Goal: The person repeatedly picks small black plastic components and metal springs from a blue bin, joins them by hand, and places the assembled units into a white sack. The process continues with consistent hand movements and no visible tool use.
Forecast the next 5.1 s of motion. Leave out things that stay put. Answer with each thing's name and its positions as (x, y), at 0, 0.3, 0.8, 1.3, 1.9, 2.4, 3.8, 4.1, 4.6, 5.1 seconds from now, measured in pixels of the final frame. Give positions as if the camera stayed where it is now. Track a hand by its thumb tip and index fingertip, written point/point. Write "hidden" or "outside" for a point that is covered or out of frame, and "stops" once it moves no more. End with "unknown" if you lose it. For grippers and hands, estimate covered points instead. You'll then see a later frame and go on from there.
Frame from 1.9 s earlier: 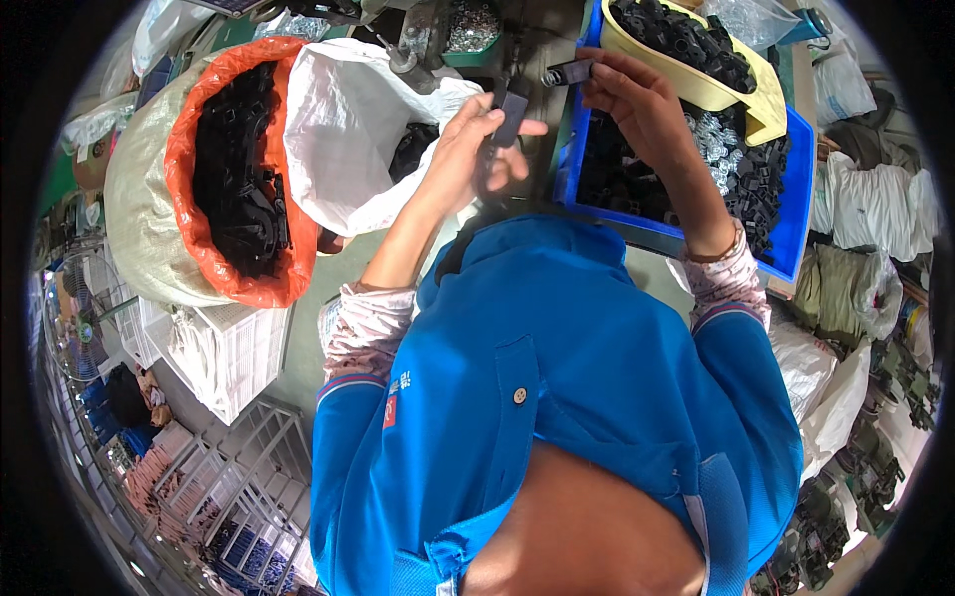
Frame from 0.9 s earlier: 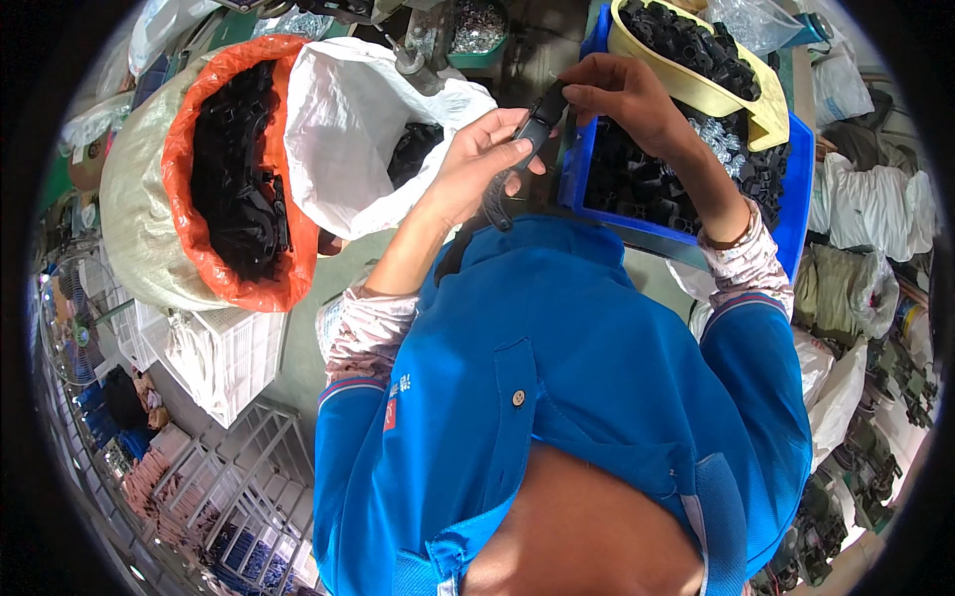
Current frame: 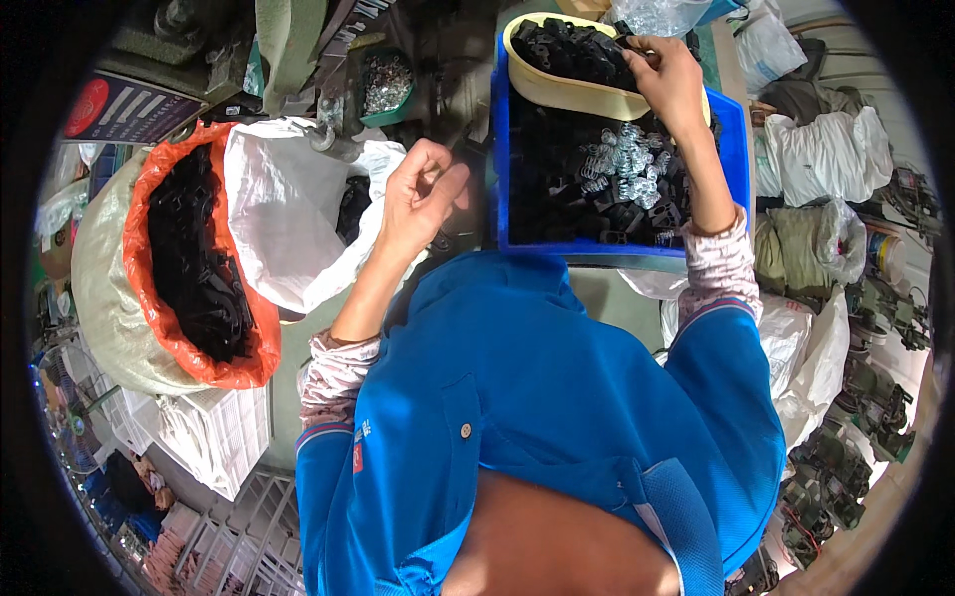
curved black plastic hook: (436, 170) (425, 158) (367, 165) (310, 162) (307, 144) (311, 127) hidden hidden hidden hidden
black plastic clip: hidden (633, 48) (414, 130) (359, 133) (340, 129) (357, 105) hidden hidden hidden hidden
curved black plastic hook: hidden hidden hidden hidden hidden hidden hidden (188, 280) (241, 243) (468, 179)
left hand: (462, 168)/(450, 178) (439, 166)/(423, 180) (377, 189)/(353, 201) (312, 186)/(291, 194) (298, 169)/(293, 158) (310, 151)/(307, 127) (206, 279)/(205, 262) (175, 309)/(180, 294) (267, 269)/(259, 243) (491, 212)/(500, 191)
right hand: (622, 50)/(627, 38) (617, 48)/(628, 36) (419, 146)/(405, 121) (364, 149)/(350, 130) (344, 143)/(336, 123) (362, 123)/(357, 102) (412, 75)/(414, 71) (333, 111)/(331, 115) (316, 143)/(325, 144) (657, 238)/(663, 232)

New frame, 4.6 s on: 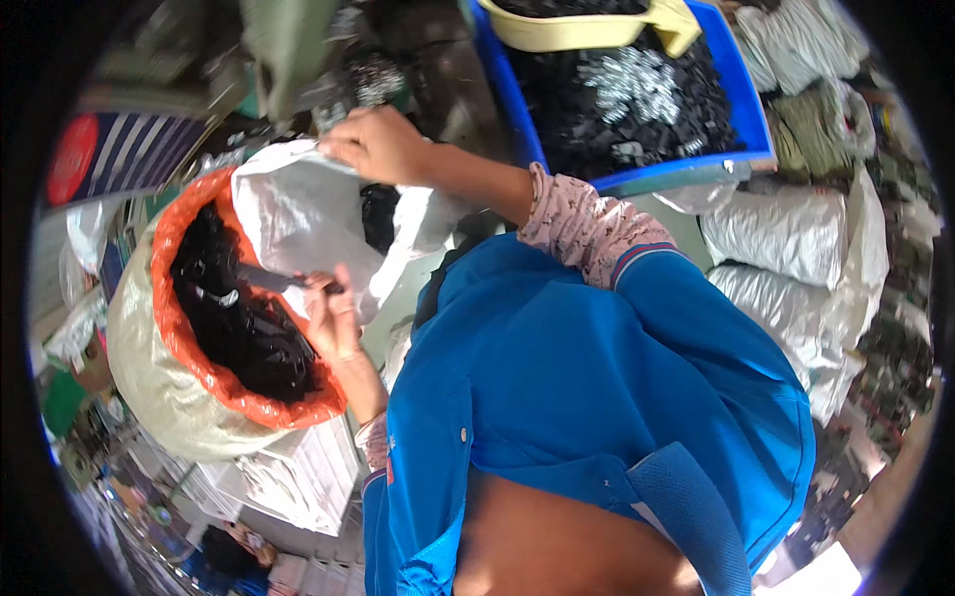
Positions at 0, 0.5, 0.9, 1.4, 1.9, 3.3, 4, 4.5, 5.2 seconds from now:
curved black plastic hook: (281, 280) (493, 139) (596, 160) (584, 121) (557, 91) (499, 103) (432, 127) (394, 156) (405, 147)
small black plastic insert: hidden hidden hidden (689, 145) (628, 129) (571, 90) (468, 118) (449, 146) (467, 130)
metal coil spring: hidden hidden hidden hidden (613, 112) (560, 94) (467, 124) (425, 142) (448, 144)
left hand: (315, 295)/(299, 274) (526, 164)/(528, 142) (632, 175)/(625, 155) (614, 152)/(603, 129) (605, 123)/(589, 108) (542, 117)/(530, 101) (478, 145)/(458, 115) (439, 149)/(414, 134) (443, 146)/(445, 148)
right hand: (326, 156)/(335, 154) (683, 150)/(687, 144) (679, 187)/(674, 184) (680, 144)/(688, 144) (633, 110)/(623, 107) (569, 94)/(558, 81) (482, 109)/(468, 104) (456, 106)/(437, 91) (484, 125)/(468, 111)

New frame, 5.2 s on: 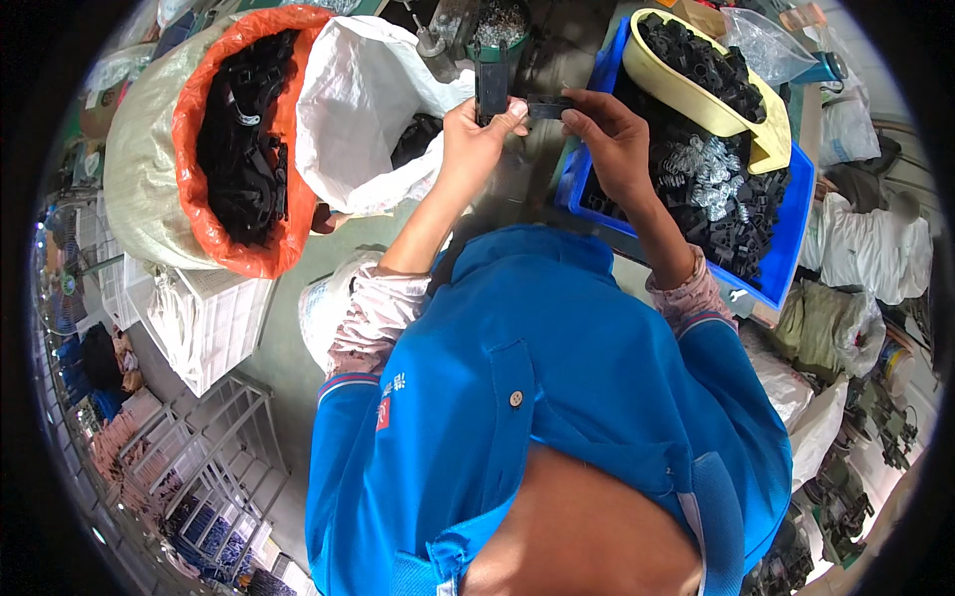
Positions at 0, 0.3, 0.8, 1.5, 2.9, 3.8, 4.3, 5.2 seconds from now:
curved black plastic hook: (491, 86) (485, 85) (530, 132) (542, 156) (597, 128) (462, 102) (422, 77) (406, 40)
small black plastic insert: (551, 109) (561, 101) (598, 84) (589, 108) (623, 123) (484, 91) hidden hidden
metal coil spring: (527, 109) (538, 99) (576, 96) (571, 125) hidden hidden hidden hidden
black plastic clip: hidden hidden hidden hidden (650, 125) (513, 80) (458, 62) (458, 37)
left hand: (522, 107)/(521, 111) (521, 102)/(516, 88) (532, 134)/(545, 119) (551, 154)/(561, 132) (593, 143)/(583, 131) (469, 124)/(440, 130) (419, 97)/(399, 100) (397, 57)/(401, 37)
right hand: (567, 114)/(562, 96) (582, 105)/(570, 91) (625, 81)/(610, 69) (605, 101)/(597, 91) (656, 127)/(649, 114) (527, 87)/(517, 70) (464, 75)/(455, 55) (475, 43)/(473, 29)

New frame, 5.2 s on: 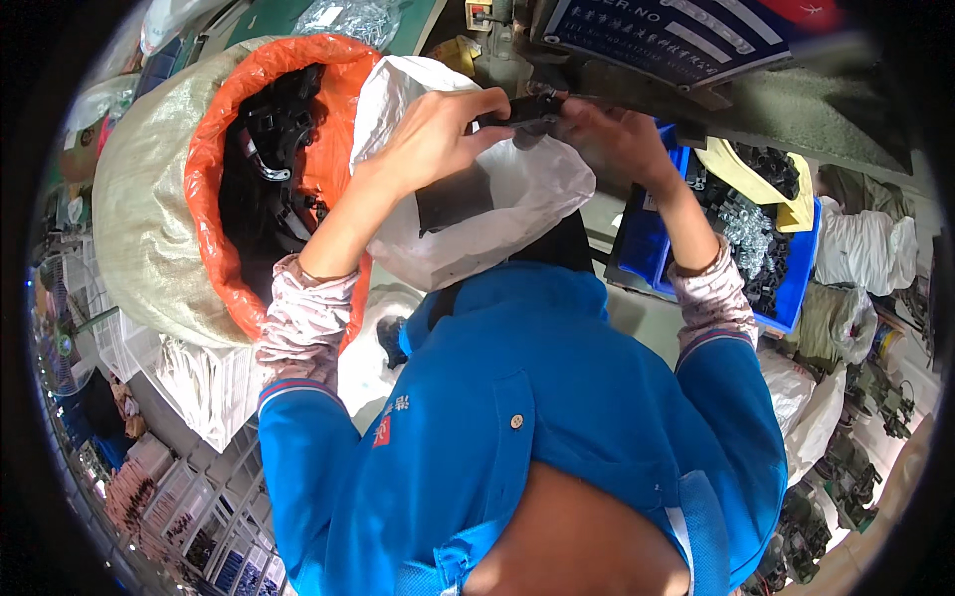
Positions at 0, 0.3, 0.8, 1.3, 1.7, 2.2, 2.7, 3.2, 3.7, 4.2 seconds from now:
curved black plastic hook: (510, 112) (508, 113) (499, 135) hidden hidden hidden hidden hidden hidden hidden
black plastic clip: (549, 106) (566, 109) (549, 129) hidden hidden hidden hidden hidden hidden hidden
curved black plastic hook: hidden hidden hidden (247, 141) (286, 191) (513, 210) (679, 214) (708, 220) (680, 204) (672, 216)
left hand: (501, 132)/(502, 106) (504, 136)/(498, 113) (489, 143)/(477, 106) (257, 144)/(242, 143) (269, 188)/(267, 183) (519, 174)/(516, 161) (696, 236)/(695, 223) (710, 234)/(713, 214) (691, 216)/(688, 198) (684, 238)/(692, 217)
right hand: (567, 116)/(560, 96) (571, 90)/(571, 76) (590, 87)/(591, 72) (583, 99)/(579, 92) (543, 104)/(542, 104) (583, 179)/(587, 154) (706, 242)/(713, 225) (714, 249)/(731, 234) (707, 227)/(714, 230) (720, 235)/(712, 231)

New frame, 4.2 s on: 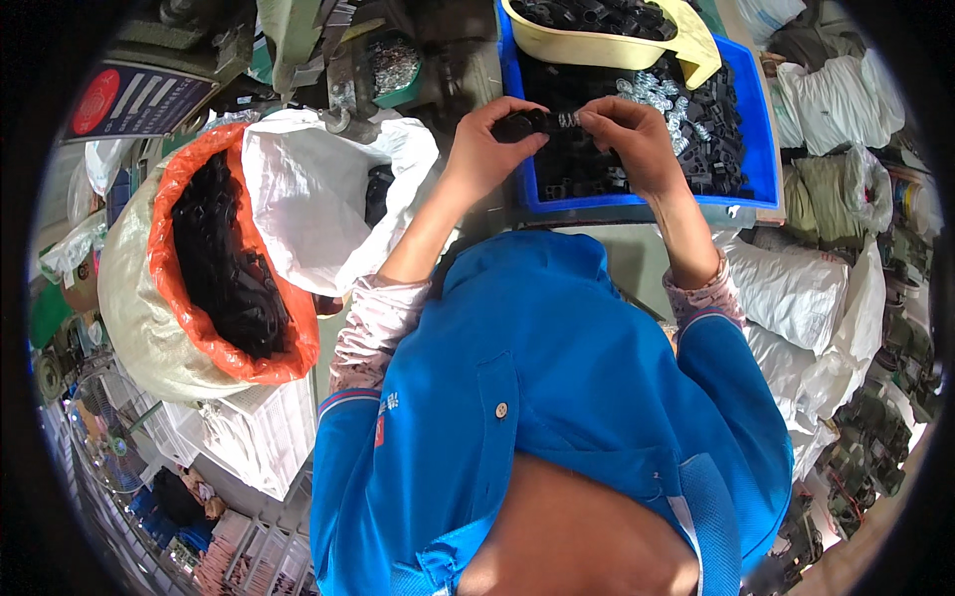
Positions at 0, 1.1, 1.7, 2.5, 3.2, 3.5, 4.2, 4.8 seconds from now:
curved black plastic hook: (516, 127) (434, 142) (435, 183) (474, 196) (489, 197) (483, 203) (487, 227) (473, 172)
small black plastic insert: (591, 125) (486, 120) (495, 104) (497, 120) (510, 128) (543, 120) (548, 186) (503, 129)
metal coil spring: (569, 119) (467, 124) (472, 111) (487, 146) (507, 151) hidden hidden (504, 150)
left hand: (544, 141)/(542, 116) (462, 134)/(453, 129) (415, 138)/(441, 131) (481, 180)/(482, 151) (495, 184)/(498, 156) (484, 176)/(502, 157) (499, 190)/(531, 212) (503, 160)/(478, 147)
right hand: (583, 117)/(579, 119) (504, 118)/(492, 112) (513, 97)/(497, 95) (511, 103)/(498, 101) (516, 115)/(509, 112) (534, 102)/(515, 114) (517, 137)/(512, 174) (506, 110)/(481, 100)

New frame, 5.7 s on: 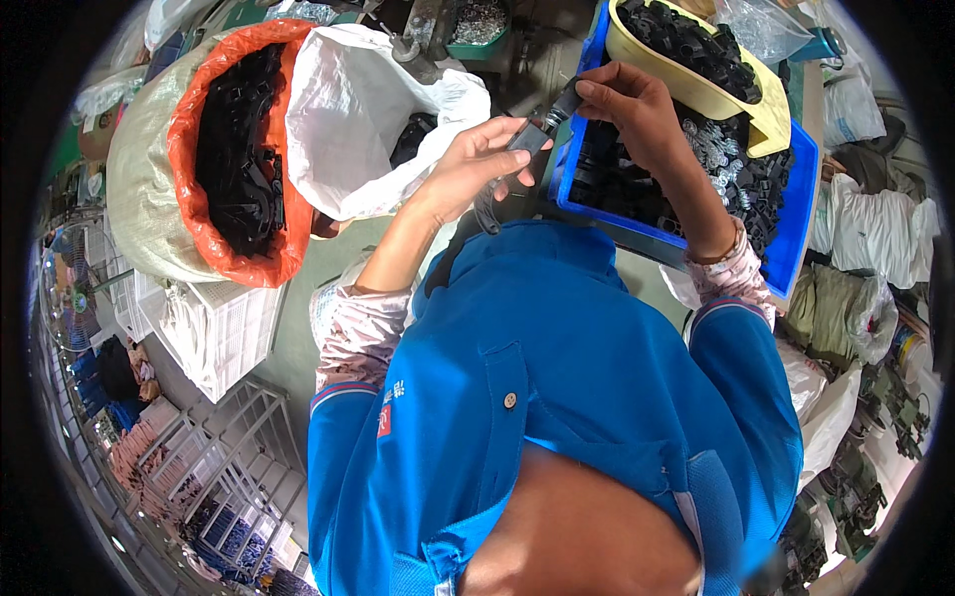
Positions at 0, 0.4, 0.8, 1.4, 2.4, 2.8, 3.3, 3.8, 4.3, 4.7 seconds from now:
curved black plastic hook: (515, 155) (522, 151) (544, 128) (544, 115) (467, 90) (424, 88) (398, 64) (389, 38) (385, 47) (379, 45)
small black plastic insert: (569, 98) (562, 109) (570, 105) (577, 102) (492, 80) hidden hidden hidden hidden hidden
black plastic clip: hidden hidden hidden hidden (543, 63) (475, 62) (447, 57) (438, 33) (453, 36) (422, 29)
left hand: (527, 157)/(540, 129) (533, 153)/(546, 126) (548, 148)/(547, 119) (553, 133)/(534, 126) (477, 107)/(445, 111) (430, 109)/(398, 113) (390, 86)/(373, 90) (378, 58)/(375, 41) (376, 67)/(377, 54) (374, 63)/(373, 50)
right hand: (583, 89)/(579, 84) (578, 99)/(575, 94) (580, 115)/(575, 107) (700, 70)/(696, 51) (571, 56)/(563, 43) (480, 73)/(470, 51) (449, 72)/(437, 50) (438, 46)/(435, 24) (456, 47)/(454, 33) (501, 44)/(499, 33)

